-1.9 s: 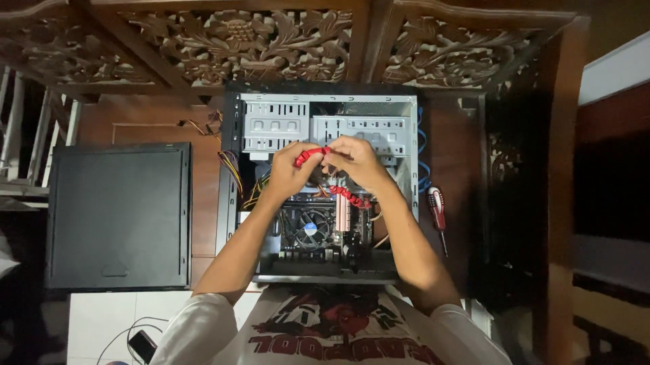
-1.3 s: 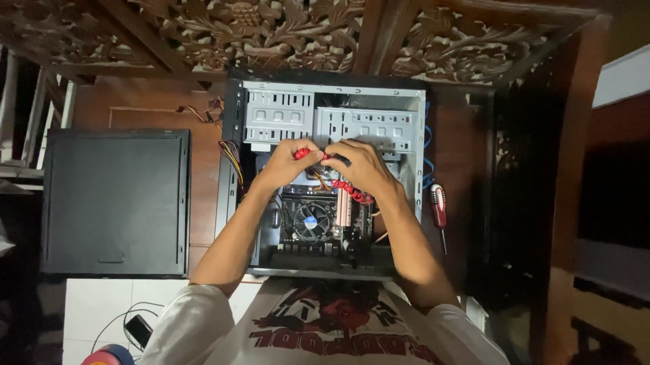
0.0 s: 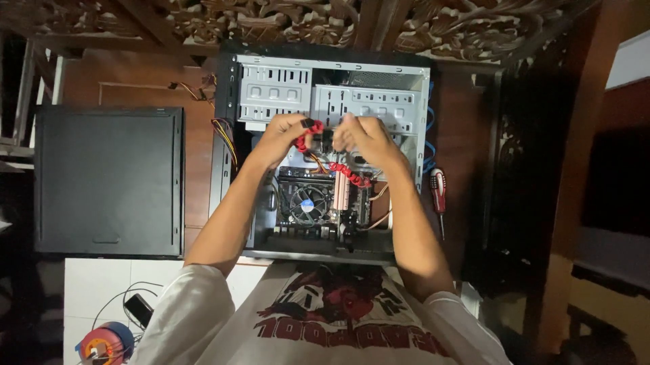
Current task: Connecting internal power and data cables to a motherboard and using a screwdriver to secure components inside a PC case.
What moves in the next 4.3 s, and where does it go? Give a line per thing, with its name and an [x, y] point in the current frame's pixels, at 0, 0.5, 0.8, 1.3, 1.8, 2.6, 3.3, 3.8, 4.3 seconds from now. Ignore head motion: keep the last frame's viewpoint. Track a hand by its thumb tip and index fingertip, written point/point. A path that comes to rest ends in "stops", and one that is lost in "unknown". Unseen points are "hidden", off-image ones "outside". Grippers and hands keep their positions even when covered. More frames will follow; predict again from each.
red coiled SATA cable: [304, 138] [298, 121] [303, 122] [318, 134] [324, 150] [324, 156] [329, 142] [320, 156] [325, 170]
left hand: [312, 120]/[314, 134] [293, 108]/[302, 119] [302, 113]/[312, 116] [321, 122]/[326, 128] [330, 133]/[339, 136] [332, 146]/[334, 143] [341, 148]/[335, 130] [325, 147]/[322, 140] [331, 162]/[329, 158]
right hand: [344, 114]/[336, 140] [358, 161]/[345, 163] [344, 160]/[346, 167] [340, 158]/[356, 165] [350, 141]/[356, 141] [344, 129]/[340, 124] [343, 133]/[343, 123] [336, 127]/[331, 125] [345, 112]/[341, 113]

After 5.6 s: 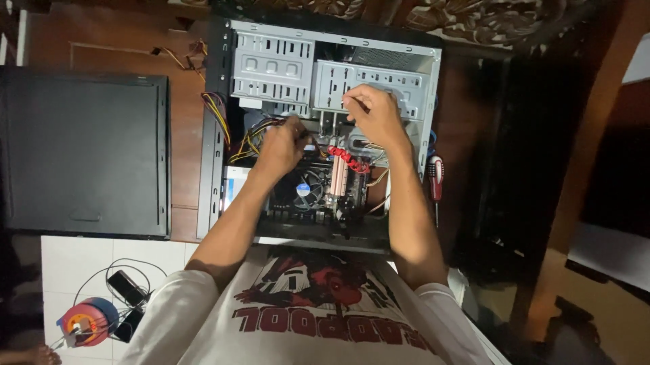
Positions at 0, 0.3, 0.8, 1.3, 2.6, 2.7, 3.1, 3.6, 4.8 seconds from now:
red coiled SATA cable: hidden [301, 167] [311, 172] [315, 168] [320, 168] [320, 168] [320, 167] [321, 165] [318, 156]
left hand: [310, 141]/[303, 132] [311, 139]/[315, 137] [324, 146]/[321, 141] [328, 142]/[325, 136] [328, 143]/[313, 141] [330, 141]/[313, 140] [329, 139]/[314, 140] [323, 175]/[301, 164] [301, 158]/[301, 143]

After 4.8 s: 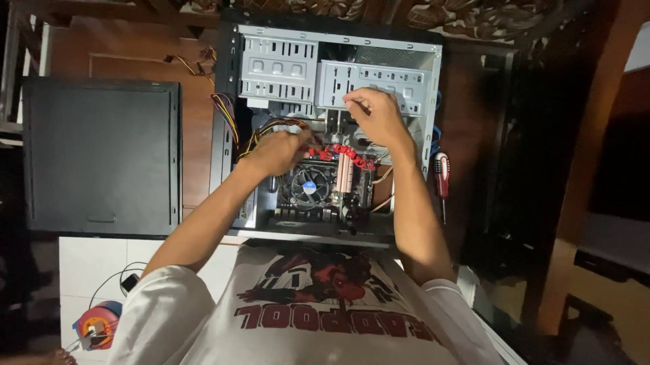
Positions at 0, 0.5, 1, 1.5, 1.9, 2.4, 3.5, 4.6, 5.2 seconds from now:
red coiled SATA cable: [321, 154] [322, 152] [319, 157] [320, 142] [350, 162] [381, 157] [369, 145] [370, 147] [358, 179]
left hand: [304, 157]/[305, 142] [302, 154]/[301, 151] [305, 168]/[305, 160] [313, 147]/[314, 135] [359, 170]/[366, 163] [372, 165]/[381, 147] [367, 154]/[368, 142] [369, 153]/[377, 134] [358, 163]/[365, 149]
right hand: [353, 102]/[345, 99] [352, 102]/[345, 99] [354, 102]/[346, 100] [352, 101]/[346, 98] [355, 97]/[350, 95] [365, 92]/[356, 91] [395, 146]/[393, 132] [391, 148]/[384, 134] [382, 180]/[379, 175]

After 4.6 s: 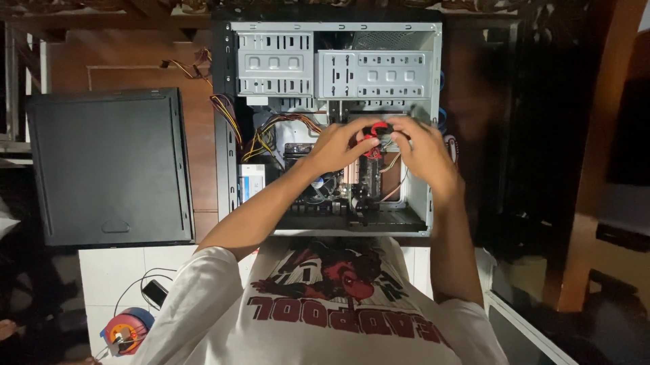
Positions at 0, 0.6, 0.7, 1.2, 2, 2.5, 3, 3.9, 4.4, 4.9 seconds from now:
red coiled SATA cable: [374, 134] [364, 167] [363, 166] [362, 164] [357, 162] [354, 161] stops
left hand: [373, 140]/[380, 120] [363, 152]/[369, 136] [358, 143]/[365, 129] [354, 135]/[359, 126] [350, 132]/[356, 124] [338, 131]/[331, 136] [327, 134]/[312, 132] [337, 144]/[328, 143] [341, 129]/[317, 130] [330, 130]/[322, 115]
right hand: [395, 133]/[387, 119] [389, 166]/[386, 162] [392, 168]/[388, 164] [388, 164]/[391, 158] [381, 164]/[386, 160] [383, 167]/[388, 161] [376, 124]/[374, 120] [349, 132]/[351, 134] [355, 127]/[355, 124] [355, 126]/[356, 126]

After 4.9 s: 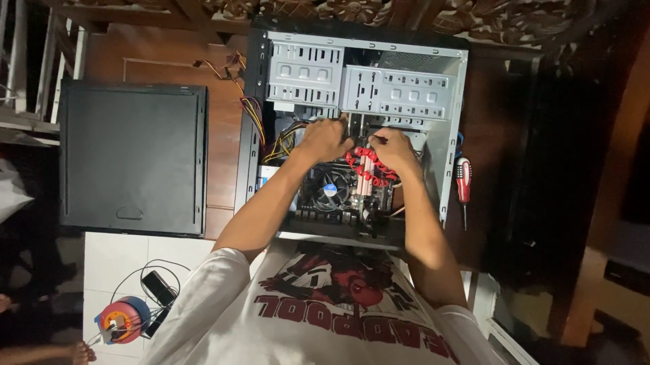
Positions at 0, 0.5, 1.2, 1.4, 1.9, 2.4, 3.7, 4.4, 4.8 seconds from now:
left hand: [347, 142]/[340, 126] [348, 143]/[340, 129] [349, 142]/[343, 124] [349, 141]/[343, 120] [340, 139]/[330, 141] [333, 145]/[327, 139] [333, 163]/[330, 153] [329, 157]/[332, 144] [329, 156]/[331, 145]
right hand: [372, 140]/[372, 140] [369, 144]/[371, 152] [354, 144]/[367, 146] [358, 142]/[372, 137] [362, 138]/[376, 126] [371, 132]/[377, 131] [370, 137]/[373, 136] stops

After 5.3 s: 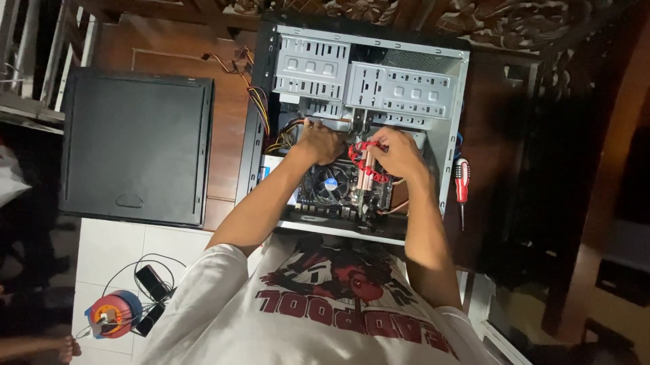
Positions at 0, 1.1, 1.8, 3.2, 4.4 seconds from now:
left hand: [335, 157]/[333, 142] [353, 161]/[345, 158] [352, 151]/[345, 147] [354, 136]/[348, 125] [357, 135]/[351, 118]

